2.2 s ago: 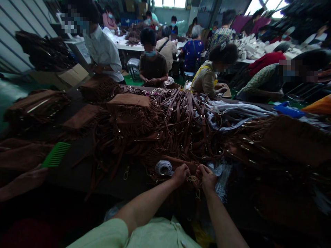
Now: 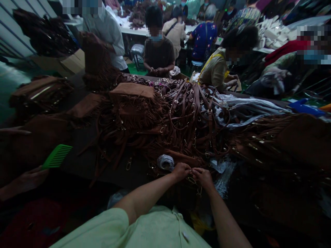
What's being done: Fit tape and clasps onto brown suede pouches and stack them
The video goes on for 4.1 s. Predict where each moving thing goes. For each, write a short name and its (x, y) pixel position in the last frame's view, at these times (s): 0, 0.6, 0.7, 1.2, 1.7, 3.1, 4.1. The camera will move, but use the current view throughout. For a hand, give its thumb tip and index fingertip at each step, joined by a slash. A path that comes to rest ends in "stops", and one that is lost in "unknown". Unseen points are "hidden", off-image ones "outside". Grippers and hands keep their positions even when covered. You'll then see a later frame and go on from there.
brown suede fringed pouch: (182, 163) (182, 162) (182, 162) (182, 165) (181, 166) (182, 169) (184, 169)
coiled white-wrapped strap with clasps: (165, 163) (165, 163) (165, 163) (170, 167) (179, 186) hidden hidden
left hand: (191, 171)/(193, 171) (192, 172)/(192, 172) (193, 172)/(192, 172) (169, 166)/(174, 162) (183, 178)/(180, 178) (176, 180)/(179, 179) (160, 173)/(157, 177)
right hand: (192, 170)/(192, 169) (192, 171)/(190, 172) (192, 172)/(190, 172) (188, 177)/(186, 175) (188, 184)/(184, 175) unknown

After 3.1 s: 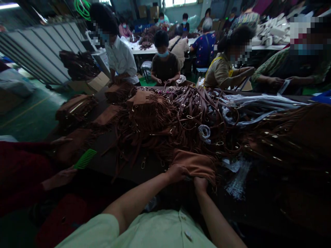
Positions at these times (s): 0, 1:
left hand: (188, 175)/(191, 175) (172, 170)/(170, 173)

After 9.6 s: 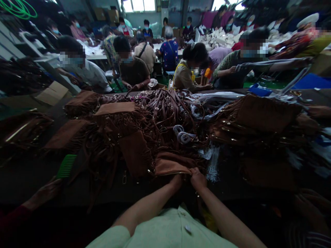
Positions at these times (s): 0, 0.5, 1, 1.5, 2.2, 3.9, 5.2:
left hand: (187, 175)/(188, 173) (188, 179)/(190, 177) (185, 177)/(187, 176) (184, 175)/(185, 175) (184, 177)/(185, 176) (184, 176)/(185, 174) (185, 139)/(187, 135)
right hand: (193, 173)/(189, 172) (191, 173)/(189, 171) (189, 176)/(187, 177) (225, 164)/(224, 165) (224, 160)/(223, 161) (186, 183)/(184, 178) (186, 170)/(183, 171)

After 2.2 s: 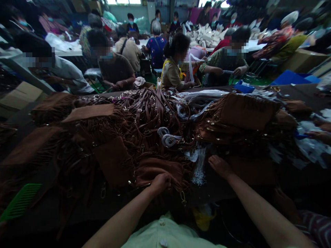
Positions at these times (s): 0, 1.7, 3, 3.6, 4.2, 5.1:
coiled white-wrapped strap with clasps: (169, 141) (169, 141) (169, 139) (156, 170) (151, 171) (149, 175)
left hand: (169, 184)/(169, 183) (169, 183)/(170, 180) (169, 142)/(172, 138) (159, 177)/(163, 172) (168, 177)/(169, 176) unknown
right hand: (210, 162)/(209, 163) (169, 191)/(168, 185) (170, 176)/(168, 178) (168, 179)/(167, 179) (169, 179)/(168, 181) (167, 181)/(168, 179)

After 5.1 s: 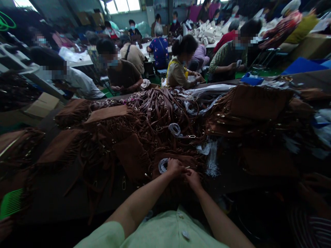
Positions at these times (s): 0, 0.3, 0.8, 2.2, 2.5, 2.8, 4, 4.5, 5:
coiled white-wrapped strap with clasps: (164, 166) (164, 166) (164, 166) (164, 166) (164, 166) (164, 166) (167, 170) (179, 165) (169, 186)
right hand: (183, 173)/(183, 172) (188, 169)/(187, 168) (192, 161)/(192, 161) (186, 170)/(187, 170) (186, 171)/(186, 171) (186, 171)/(186, 172) (177, 176)/(175, 167) (184, 174)/(181, 167) (182, 189)/(175, 185)

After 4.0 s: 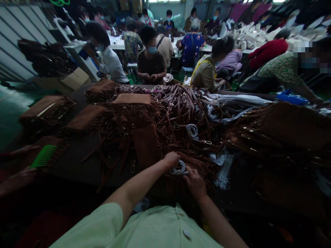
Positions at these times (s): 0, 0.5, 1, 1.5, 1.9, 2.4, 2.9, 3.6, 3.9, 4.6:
coiled white-wrapped strap with clasps: (178, 167) (194, 167) (178, 184) (176, 184) (174, 184) hidden hidden hidden hidden hidden
right hand: (186, 176)/(186, 167) (195, 177)/(194, 169) (189, 190)/(182, 184) (179, 180)/(180, 173) (174, 189)/(175, 178) (186, 179)/(184, 175) (183, 171)/(182, 174) (166, 171)/(167, 174) (173, 172)/(173, 177) (211, 185)/(211, 191)

